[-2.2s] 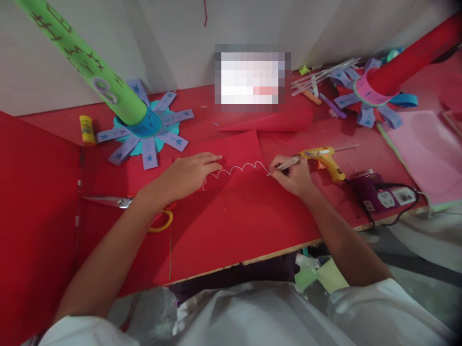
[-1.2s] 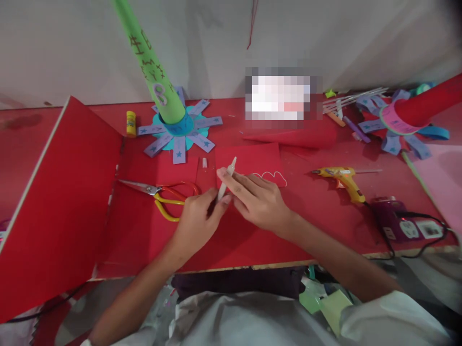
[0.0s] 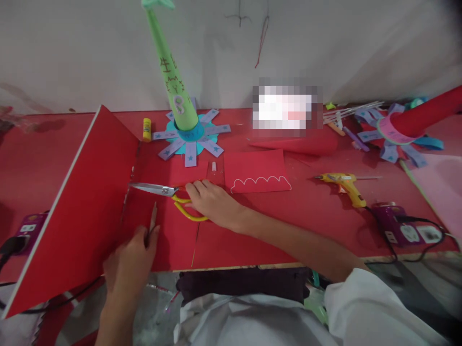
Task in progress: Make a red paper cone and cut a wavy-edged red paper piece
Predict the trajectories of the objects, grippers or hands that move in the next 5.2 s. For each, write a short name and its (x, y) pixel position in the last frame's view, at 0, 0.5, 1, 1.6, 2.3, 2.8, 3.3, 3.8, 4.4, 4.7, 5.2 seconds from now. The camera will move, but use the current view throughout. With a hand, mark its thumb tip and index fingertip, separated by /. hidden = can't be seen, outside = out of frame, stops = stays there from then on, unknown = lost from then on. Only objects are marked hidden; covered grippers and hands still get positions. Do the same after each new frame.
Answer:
yellow and red handled scissors: (173, 192) (261, 173) (263, 177) (270, 169) (270, 173) (271, 173) (272, 177) (285, 168) (272, 170) (277, 165) (287, 166)
red paper with wavy line: (256, 171) (256, 171) (256, 171) (254, 170) (249, 169) (241, 162) (243, 158) (253, 171) (259, 172) (252, 171) (255, 169)
left hand: (155, 229)/(149, 241) (200, 203)/(193, 205) (243, 185)/(231, 172) (223, 185)/(237, 181) (224, 181)/(229, 178) (215, 166)/(214, 171) (225, 174)/(202, 148) (239, 183)/(229, 158) (269, 168)/(265, 164) (211, 131)/(214, 141) (233, 184)/(226, 199)
right hand: (187, 200)/(188, 192) (251, 190)/(268, 188) (262, 186)/(274, 187) (260, 182)/(274, 181) (259, 187)/(272, 188) (258, 186)/(269, 187) (256, 188)/(267, 187) (267, 175)/(279, 180) (267, 185)/(276, 184) (269, 181)/(278, 181) (272, 176)/(285, 179)

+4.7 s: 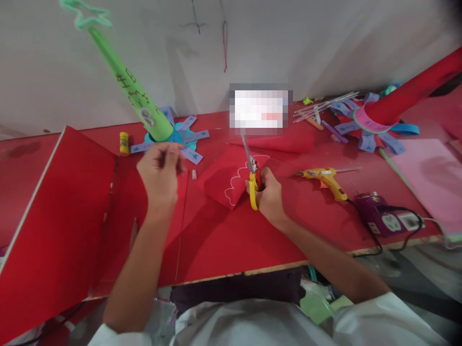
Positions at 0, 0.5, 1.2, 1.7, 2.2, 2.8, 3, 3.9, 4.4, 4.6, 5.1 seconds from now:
yellow and red handled scissors: (253, 170) (261, 170) (264, 173) (237, 195) (242, 186) (246, 184) (245, 184) (247, 180) stops
red paper with wavy line: (231, 177) (233, 176) (226, 174) (197, 90) (202, 25) (278, 81) (275, 91) (256, 106) (232, 136) (230, 132) (234, 142)
left hand: (175, 146)/(181, 154) (210, 194)/(206, 209) (206, 186)/(198, 183) (172, 116)/(162, 128) (173, 94)/(155, 110) (222, 121)/(210, 125) (224, 122)/(212, 127) (224, 143)/(226, 122) (228, 141)/(225, 153) (226, 144)/(224, 152) (225, 145)/(226, 152)
right hand: (248, 186)/(257, 185) (249, 181)/(262, 182) (244, 183)/(260, 185) (238, 215)/(233, 208) (246, 207)/(238, 203) (249, 204)/(241, 200) (248, 205)/(242, 201) (245, 198)/(244, 195) (246, 196)/(246, 196) (249, 196)/(241, 199) (248, 194)/(241, 198)

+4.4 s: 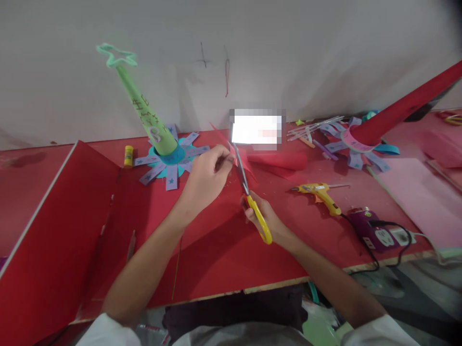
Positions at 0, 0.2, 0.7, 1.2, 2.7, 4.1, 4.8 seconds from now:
red paper with wavy line: (235, 154) (233, 150) (235, 159) (236, 160) (231, 140) (230, 140) (226, 139)
right hand: (246, 209)/(246, 209) (249, 209)/(241, 211) (249, 207)/(241, 211) (250, 207)/(242, 212) (255, 207)/(244, 210) stops

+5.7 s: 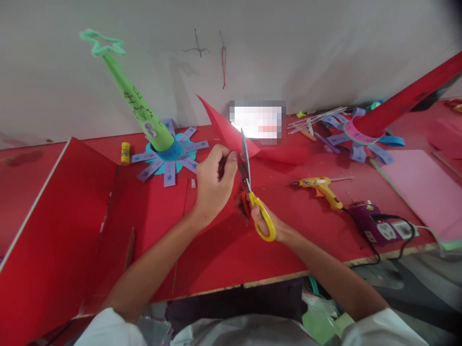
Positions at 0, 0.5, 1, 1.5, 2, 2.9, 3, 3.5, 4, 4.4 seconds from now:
red paper with wavy line: (227, 132) (226, 131) (219, 132) (216, 125) (215, 128) (213, 131) (213, 131) (212, 135) (209, 139) (205, 140)
left hand: (234, 154)/(228, 168) (236, 155)/(228, 172) (234, 146)/(216, 167) (239, 147)/(226, 169) (237, 149)/(229, 171) (237, 156)/(231, 176) (235, 156)/(230, 176) (237, 157)/(235, 177) (240, 160)/(227, 190) (234, 158)/(220, 188)
right hand: (255, 208)/(239, 209) (256, 210)/(240, 209) (252, 212)/(239, 208) (258, 215)/(238, 208) (257, 215)/(238, 212) (257, 218)/(239, 210) stops

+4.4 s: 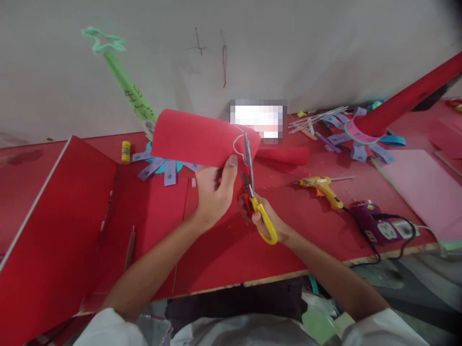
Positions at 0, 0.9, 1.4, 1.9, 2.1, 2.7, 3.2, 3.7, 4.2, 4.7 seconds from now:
red paper with wavy line: (205, 138) (203, 140) (200, 139) (204, 132) (205, 129) (212, 125) (216, 130) (224, 131) (224, 129) (222, 126)
left hand: (235, 157)/(220, 187) (231, 156)/(219, 185) (221, 153)/(215, 182) (217, 146)/(214, 170) (219, 144)/(215, 166) (215, 139)/(208, 166) (229, 143)/(214, 168) (230, 144)/(219, 166) (232, 148)/(224, 170) (232, 142)/(218, 166)

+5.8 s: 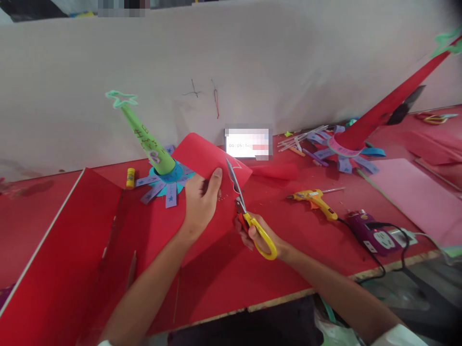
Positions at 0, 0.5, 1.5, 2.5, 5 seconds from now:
left hand: (226, 167)/(215, 192) (227, 171)/(222, 201) (224, 171)/(211, 187) (225, 170)/(210, 179) (170, 149)/(201, 155)

